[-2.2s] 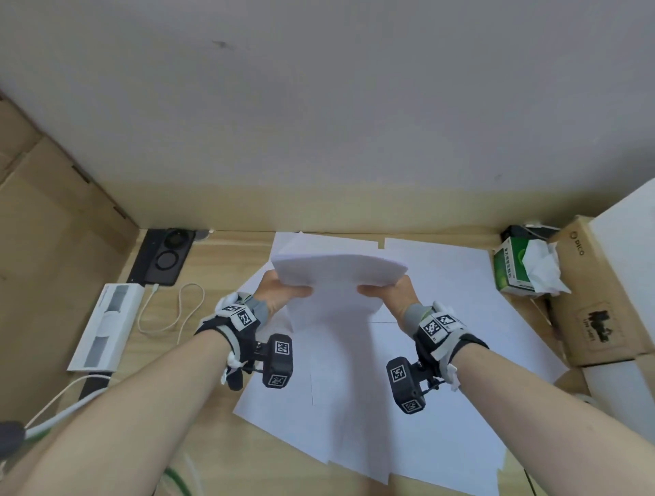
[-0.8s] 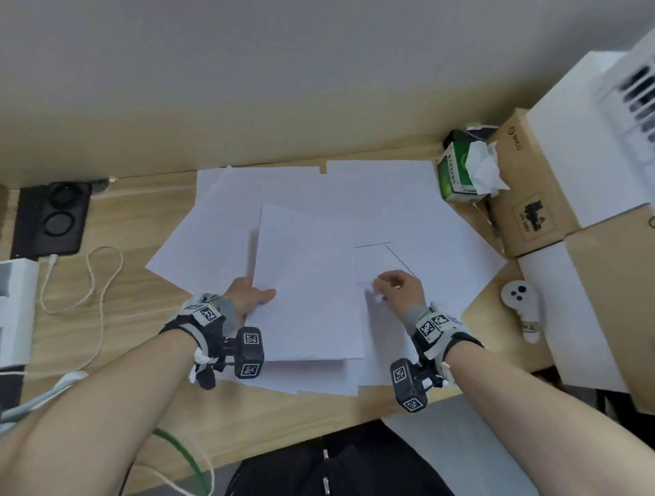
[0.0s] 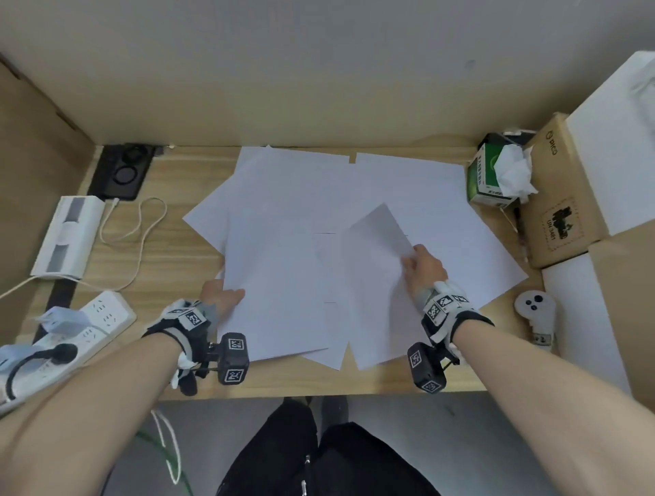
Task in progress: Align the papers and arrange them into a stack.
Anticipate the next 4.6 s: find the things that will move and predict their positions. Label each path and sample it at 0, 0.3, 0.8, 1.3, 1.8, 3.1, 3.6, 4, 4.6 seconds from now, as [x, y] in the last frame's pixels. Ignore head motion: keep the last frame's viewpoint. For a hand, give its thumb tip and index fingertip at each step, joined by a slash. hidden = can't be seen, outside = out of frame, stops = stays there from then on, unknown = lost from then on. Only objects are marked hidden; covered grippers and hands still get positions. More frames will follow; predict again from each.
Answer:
stack of white paper: [281, 286] [284, 274] [291, 270] [268, 246] [243, 226] [382, 250] [375, 245] [368, 242] [358, 248]
white paper sheet: [377, 286] [380, 247] hidden hidden hidden hidden hidden hidden hidden
white paper sheet: hidden hidden [346, 194] [346, 194] [345, 186] [336, 189] [329, 155] [305, 133] hidden
left hand: [241, 291]/[235, 295] [248, 280]/[245, 282] [250, 249]/[253, 262] [228, 255]/[232, 247] [198, 235]/[209, 231] [313, 207]/[299, 193] [292, 175]/[291, 180] [272, 166]/[274, 168] [316, 283]/[308, 286]
right hand: [408, 259]/[413, 263] [417, 236]/[416, 245] [333, 265]/[331, 263] [338, 237]/[343, 232] [324, 229]/[330, 207] [407, 261]/[406, 264] [394, 255]/[393, 262] [390, 250]/[391, 255] [400, 250]/[374, 261]

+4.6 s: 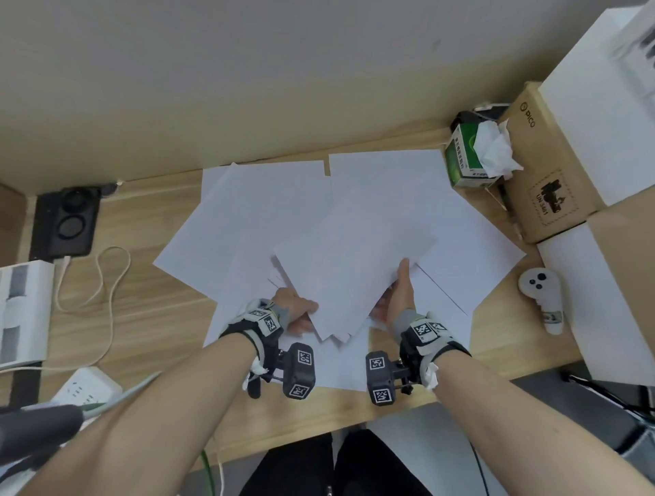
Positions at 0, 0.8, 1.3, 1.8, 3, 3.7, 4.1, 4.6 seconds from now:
stack of white paper: [353, 264] [300, 212] [268, 206] [261, 200] [258, 204] [282, 255] stops
white paper sheet: [215, 240] [215, 240] [215, 240] [215, 240] [215, 240] [214, 245] [216, 242] [189, 224]
left hand: [316, 311]/[308, 315] [255, 236]/[252, 221] [243, 218]/[234, 192] [233, 227]/[226, 212] [234, 233]/[231, 231] [178, 264]/[155, 251] [191, 257]/[177, 262] [126, 225]/[123, 227]
right hand: [399, 259]/[373, 274] [331, 242]/[330, 231] [297, 205]/[299, 184] [297, 214]/[295, 195] [285, 225]/[291, 216] [302, 263]/[308, 259] [300, 259]/[307, 256] [300, 258]/[312, 254]

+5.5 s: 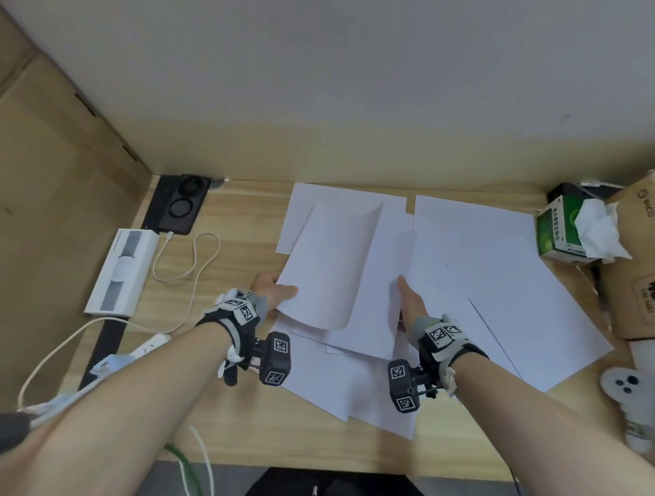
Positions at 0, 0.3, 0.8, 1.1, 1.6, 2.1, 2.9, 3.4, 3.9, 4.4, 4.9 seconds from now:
stack of white paper: [377, 291] [360, 284] [355, 270] [352, 212] [354, 229] [353, 215] [291, 272] [291, 275] [302, 267] [287, 265] [316, 280]
white paper sheet: hidden hidden hidden [386, 334] [386, 334] [386, 334] [384, 329] [384, 337] [403, 310] [381, 297] hidden
left hand: [296, 292]/[293, 290] [314, 318]/[312, 319] [326, 291]/[315, 271] [320, 241]/[311, 232] [326, 231]/[320, 219] [326, 225]/[318, 224] [269, 277]/[247, 288] [272, 282]/[252, 287] [274, 270]/[270, 275] [262, 269]/[259, 274] [284, 249]/[282, 278]
right hand: [395, 277]/[390, 296] [388, 286]/[389, 293] [392, 291]/[385, 284] [376, 242]/[381, 233] [374, 234]/[381, 223] [375, 224]/[380, 225] [368, 295]/[371, 286] [370, 290]/[373, 288] [419, 255]/[415, 253] [424, 250]/[419, 250] [370, 265]/[368, 258]

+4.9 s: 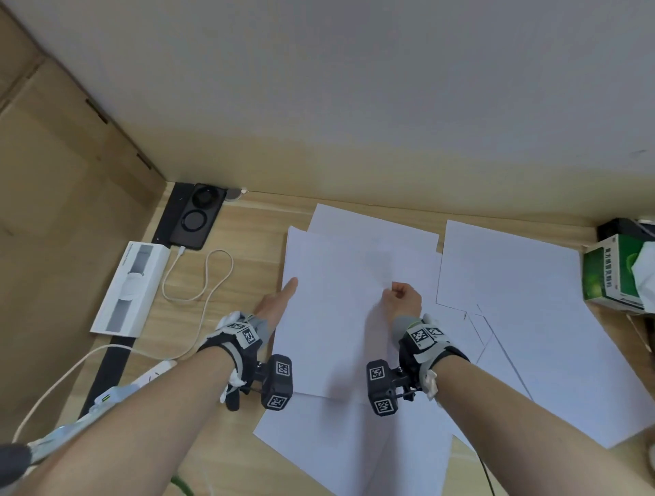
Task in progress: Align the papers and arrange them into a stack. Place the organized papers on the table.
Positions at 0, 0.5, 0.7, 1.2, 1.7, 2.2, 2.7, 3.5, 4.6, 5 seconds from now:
stack of white paper: [333, 312] [334, 284] [347, 248] [346, 250] [377, 249] [344, 223] [274, 273] [267, 263] stops
thin bundle of white paper: hidden hidden hidden hidden hidden [321, 402] [321, 402] [351, 398] [316, 415] [311, 409]
white paper sheet: hidden hidden hidden hidden hidden hidden hidden [410, 455] [416, 455] [449, 416]
left hand: [299, 275]/[295, 302] [297, 282]/[302, 280] [304, 258]/[308, 256] [315, 262]/[308, 254] [339, 284]/[334, 282] [308, 247]/[306, 243] [226, 282]/[230, 259] [316, 357]/[307, 349] [261, 426]/[269, 417] [254, 422]/[263, 416]
right hand: [391, 295]/[389, 286] [373, 286]/[381, 278] [378, 274]/[384, 263] [374, 265]/[380, 247] [401, 270]/[407, 263] [384, 256]/[382, 254] [313, 300]/[309, 299] [425, 366]/[424, 368] [424, 449]/[447, 442] [517, 449]/[507, 443]

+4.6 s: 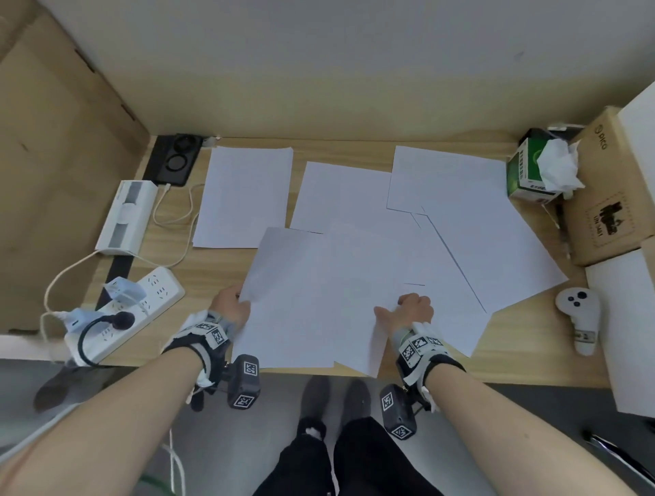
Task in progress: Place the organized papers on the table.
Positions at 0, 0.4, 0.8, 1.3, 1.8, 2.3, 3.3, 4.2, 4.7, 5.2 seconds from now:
thin bundle of white paper: [292, 302] [287, 297] [280, 296] [303, 291] [366, 251] [416, 250] [393, 240] [372, 233] [367, 224] [407, 239]
white paper sheet: [370, 312] [389, 269] [338, 275] hidden hidden hidden hidden hidden hidden hidden
white paper sheet: [343, 199] [343, 199] [343, 199] [343, 199] [343, 199] [347, 197] [345, 203] [322, 177] [350, 215] [361, 219]
left hand: [244, 302]/[251, 300] [238, 300]/[247, 300] [250, 296]/[258, 299] [262, 297]/[268, 289] [309, 250]/[310, 246] [329, 220]/[325, 201] [340, 184]/[340, 177] [293, 180]/[287, 175] [330, 229]/[329, 228] [350, 225]/[348, 227]
right hand: [379, 312]/[398, 308] [444, 290]/[437, 288] [378, 294]/[371, 293] [336, 303]/[338, 308] [393, 253]/[397, 265] [442, 249]/[445, 256] [417, 231]/[421, 233] [381, 224]/[387, 231] [390, 234]/[394, 239] [450, 255]/[449, 254]

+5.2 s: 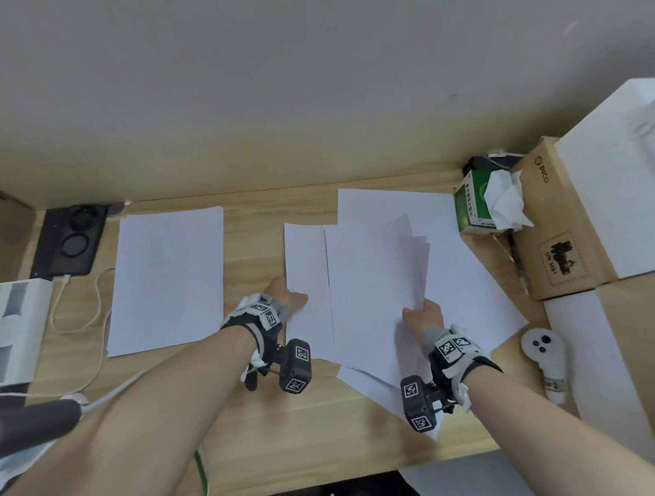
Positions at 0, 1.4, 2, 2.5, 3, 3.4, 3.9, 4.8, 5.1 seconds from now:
thin bundle of white paper: [363, 297] [346, 280] [304, 289] [293, 207] [286, 235] [284, 210] [283, 218] [354, 296] [357, 300]
white paper sheet: [309, 286] [249, 256] hidden hidden hidden hidden hidden hidden hidden
loose white paper sheets: [461, 286] [461, 286] [461, 286] [461, 286] [461, 286] [461, 286] [461, 286] [441, 294] [418, 290]
left hand: [297, 297]/[295, 301] [215, 270]/[216, 266] [266, 298]/[263, 286] [251, 225]/[251, 214] [244, 224]/[243, 207] [245, 205]/[243, 188] [256, 227]/[250, 215] [326, 312]/[318, 306] [330, 312]/[319, 306]
right hand: [410, 314]/[409, 309] [384, 295]/[376, 293] [329, 295]/[336, 292] [325, 235]/[328, 225] [316, 231]/[318, 218] [318, 216]/[319, 203] [317, 227]/[315, 218] [459, 314]/[463, 305] [436, 320]/[465, 305]

